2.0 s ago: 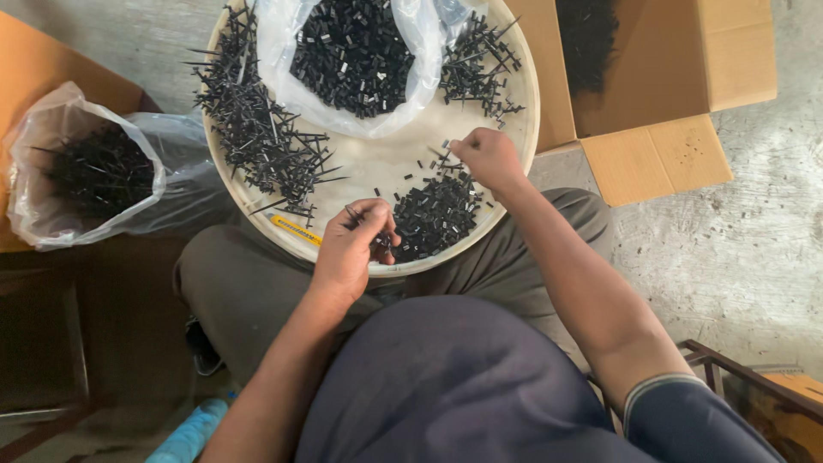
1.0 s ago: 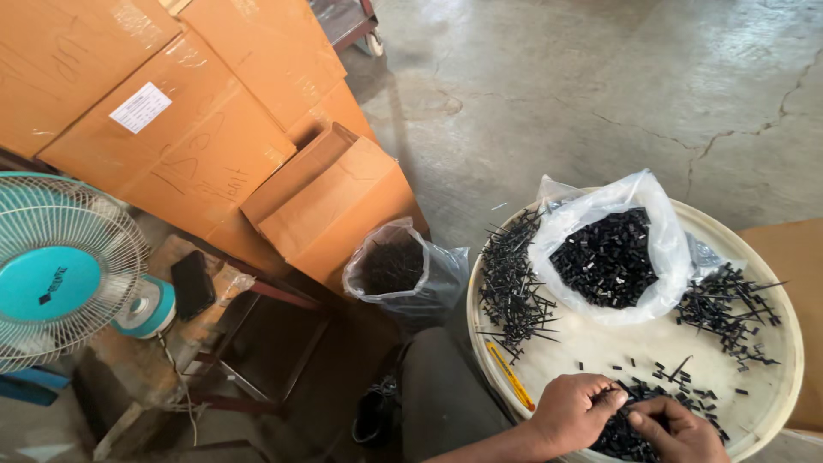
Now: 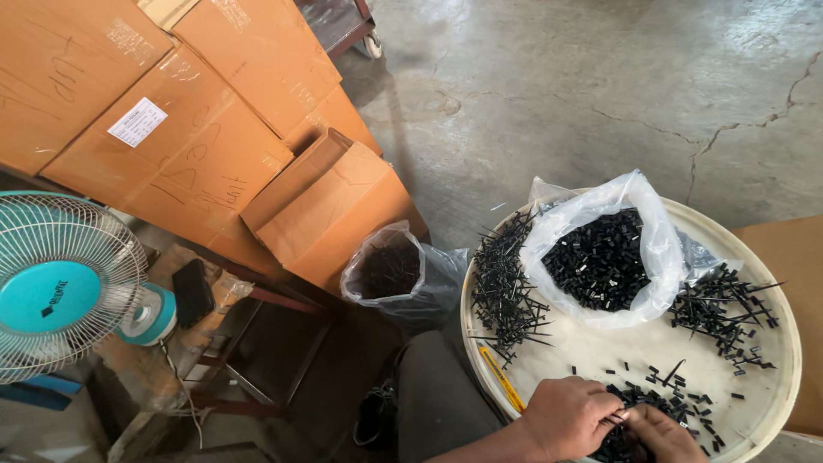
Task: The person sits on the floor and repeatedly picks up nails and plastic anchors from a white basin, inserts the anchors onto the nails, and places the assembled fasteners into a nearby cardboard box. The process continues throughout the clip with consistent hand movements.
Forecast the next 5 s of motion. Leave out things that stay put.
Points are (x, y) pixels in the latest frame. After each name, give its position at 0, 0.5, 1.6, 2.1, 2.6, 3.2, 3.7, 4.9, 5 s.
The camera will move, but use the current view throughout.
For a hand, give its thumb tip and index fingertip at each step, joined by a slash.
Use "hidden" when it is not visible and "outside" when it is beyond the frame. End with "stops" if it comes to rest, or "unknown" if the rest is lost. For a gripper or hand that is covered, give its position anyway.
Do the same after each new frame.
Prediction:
small bunch of black plastic spikes: (615, 417) (568, 365) (639, 416) (621, 420) (546, 387) hidden hidden hidden hidden
black plastic spike with anchors: (667, 378) (667, 378) (667, 378) (667, 378) (667, 378) (667, 378) (670, 376) (636, 390) (640, 392)
left hand: (621, 420)/(610, 416) (588, 360)/(585, 377) (640, 419)/(625, 417) (624, 413)/(608, 411) (548, 382)/(549, 387) (539, 340)/(518, 309) (545, 369)/(507, 312) (619, 415)/(613, 412) (624, 421)/(617, 416)
right hand: (628, 412)/(616, 411) (642, 397)/(644, 404) (654, 407)/(643, 415) (619, 425)/(614, 416) (630, 427)/(637, 439) (714, 422)/(703, 431) (672, 411)/(693, 409) (625, 423)/(631, 427) (631, 416)/(637, 429)

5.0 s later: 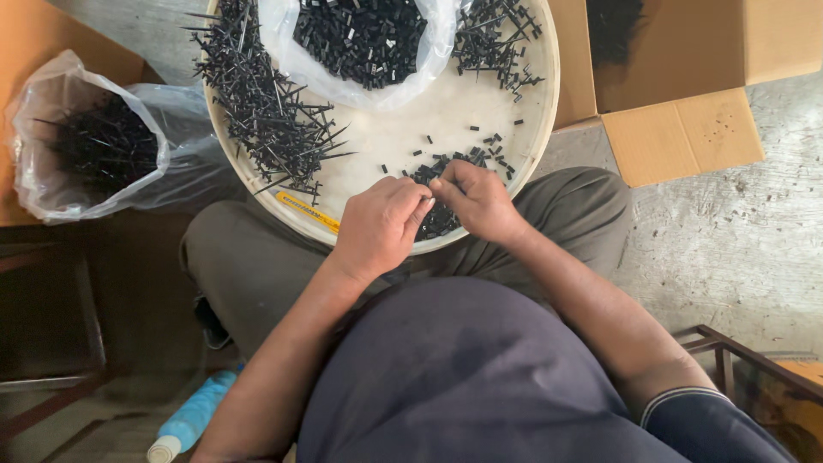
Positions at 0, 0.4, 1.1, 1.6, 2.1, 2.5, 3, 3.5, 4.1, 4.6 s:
black plastic spike with anchors: (432, 193) (421, 191) (390, 192) (434, 201) (413, 205) hidden hidden hidden hidden hidden
black plastic spike with anchors: hidden hidden hidden hidden hidden hidden hidden (507, 103) (433, 175) (437, 190)
left hand: (429, 203)/(422, 201) (422, 191)/(412, 189) (407, 184)/(391, 207) (435, 206)/(417, 217) (421, 199)/(408, 206) (346, 194)/(348, 209) (307, 173)/(266, 148) (342, 191)/(301, 167) (421, 197)/(419, 187) (436, 203)/(429, 198)
right hand: (435, 183)/(443, 191) (452, 183)/(447, 195) (458, 182)/(448, 182) (434, 175)/(439, 192) (425, 206)/(429, 213) (475, 168)/(470, 172) (463, 195)/(457, 176) (519, 106)/(525, 103) (450, 178)/(450, 159) (439, 178)/(447, 188)

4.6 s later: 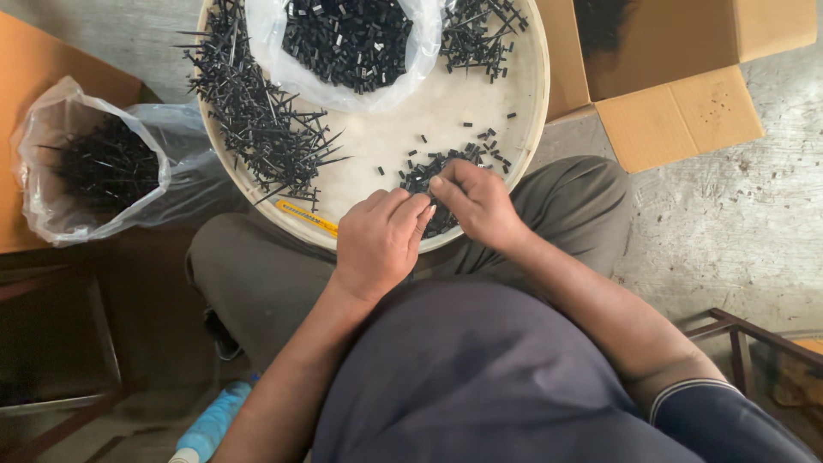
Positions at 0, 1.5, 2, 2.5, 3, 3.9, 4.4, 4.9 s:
bunch of black plastic sprigs with anchors: (478, 41) (478, 41) (478, 41) (478, 41) (478, 41) (478, 41) (466, 64) (503, 89)
black plastic spike with anchors: (432, 197) (416, 200) (425, 207) (392, 216) (379, 214) (363, 204) (381, 202) (373, 196)
left hand: (431, 211)/(423, 206) (417, 195)/(408, 209) (426, 204)/(410, 210) (390, 188)/(395, 204) (367, 190)/(379, 198) (365, 167)/(369, 165) (380, 169)/(392, 170) (371, 159)/(386, 162)
right hand: (434, 184)/(443, 194) (431, 203)/(433, 205) (441, 196)/(434, 205) (453, 188)/(454, 190) (450, 156)/(442, 148) (472, 171)/(476, 160) (447, 113)/(444, 75) (473, 134)/(474, 123)

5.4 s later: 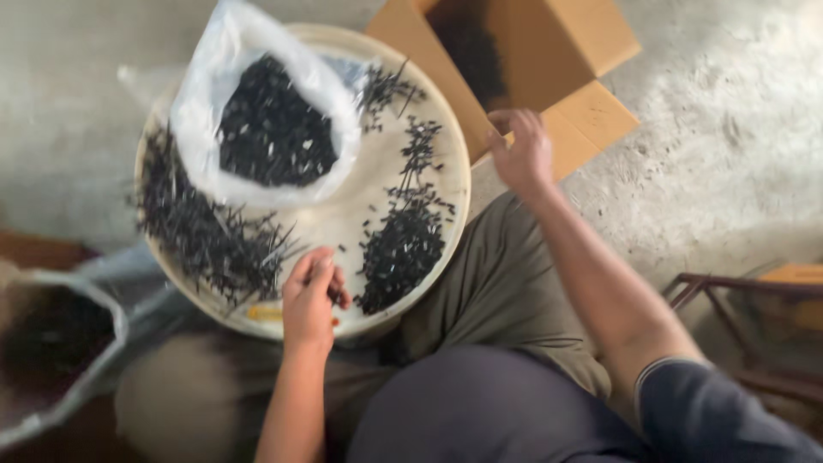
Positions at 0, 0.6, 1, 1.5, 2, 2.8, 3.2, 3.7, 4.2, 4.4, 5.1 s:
open cardboard box with black parts inside: (504, 49) (507, 47) (506, 52) (512, 104) (529, 115) (560, 135) stops
black plastic spike with anchors: (334, 293) (316, 310) (310, 304) hidden hidden (353, 250) (358, 241) (368, 241) (392, 255) (378, 244) (352, 249)
left hand: (330, 258)/(337, 251) (305, 278)/(311, 276) (299, 275)/(307, 274) (326, 239)/(337, 241) (299, 215)/(323, 218) (374, 234)/(379, 233) (379, 228)/(381, 228) (373, 240)/(373, 240) (393, 248)/(388, 247) (383, 241)/(378, 240) (363, 236)/(369, 257)
right hand: (494, 136)/(497, 120) (517, 153)/(508, 139) (514, 170)/(513, 152) (498, 126)/(498, 114) unknown

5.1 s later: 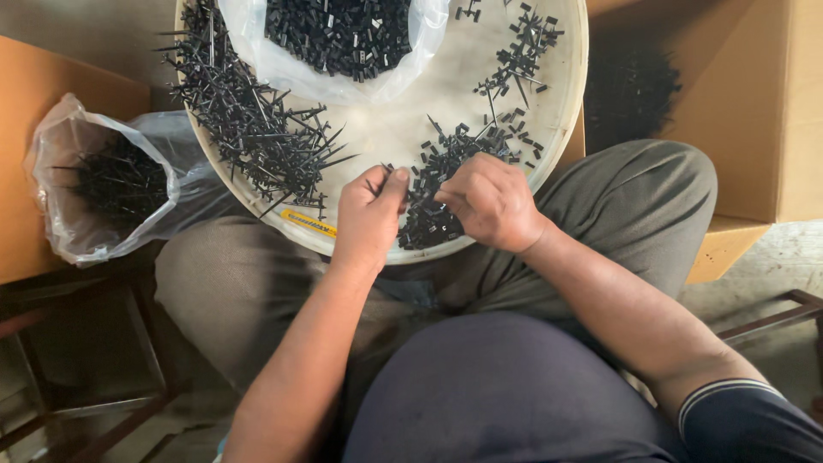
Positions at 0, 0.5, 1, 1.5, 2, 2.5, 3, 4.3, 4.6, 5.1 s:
black plastic spike with anchors: (391, 177) (428, 176) (431, 188) (385, 184) (383, 198) hidden hidden hidden hidden hidden
black plastic spike with anchors: (442, 135) (442, 135) (442, 135) (442, 135) (452, 136) (414, 160) (446, 174) (416, 175) (446, 179) (435, 177)
left hand: (408, 167)/(408, 192) (431, 178)/(420, 190) (428, 183)/(415, 188) (382, 165)/(387, 181) (404, 169)/(409, 170) (416, 160)/(423, 174) (442, 184)/(435, 183) (423, 164)/(420, 172) (445, 181)/(433, 184) (431, 175)/(416, 180)
right hand: (441, 193)/(454, 187) (445, 188)/(446, 185) (457, 182)/(448, 189) (467, 182)/(468, 177) (467, 147)/(469, 130) (436, 188)/(438, 181) (455, 168)/(463, 169) (462, 170)/(453, 163) (450, 169)/(458, 177) (451, 176)/(448, 188)

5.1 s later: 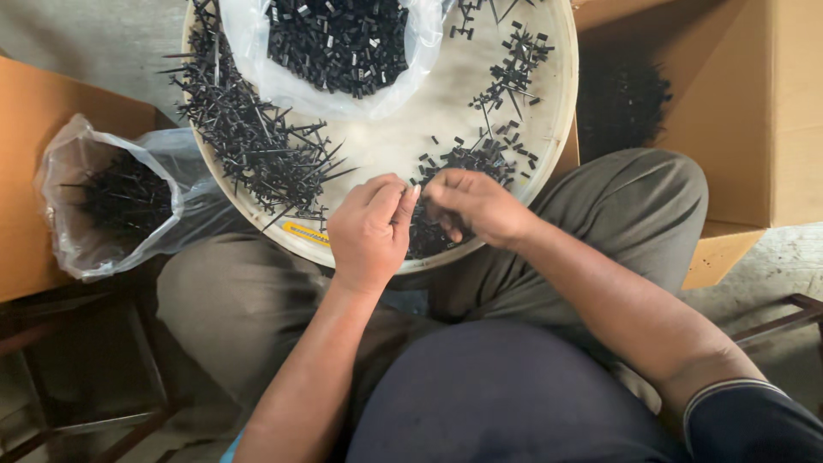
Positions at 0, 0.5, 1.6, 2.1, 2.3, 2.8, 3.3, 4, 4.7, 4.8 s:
black plastic spike with anchors: (418, 192) (375, 205) hidden hidden hidden hidden hidden hidden hidden hidden
left hand: (413, 190)/(399, 195) (353, 168)/(361, 172) (408, 197)/(401, 203) (420, 202)/(414, 199) (426, 207)/(418, 204) (410, 196)/(402, 201) (405, 187)/(409, 203) (408, 152)/(416, 167) (411, 179)/(399, 189) (416, 181)/(403, 190)
right hand: (435, 189)/(433, 200) (470, 163)/(471, 161) (423, 226)/(424, 212) (433, 194)/(437, 195) (439, 169)/(444, 186) (424, 204)/(433, 201) (432, 206)/(443, 199) (463, 154)/(466, 160) (434, 194)/(428, 172) (436, 189)/(430, 174)

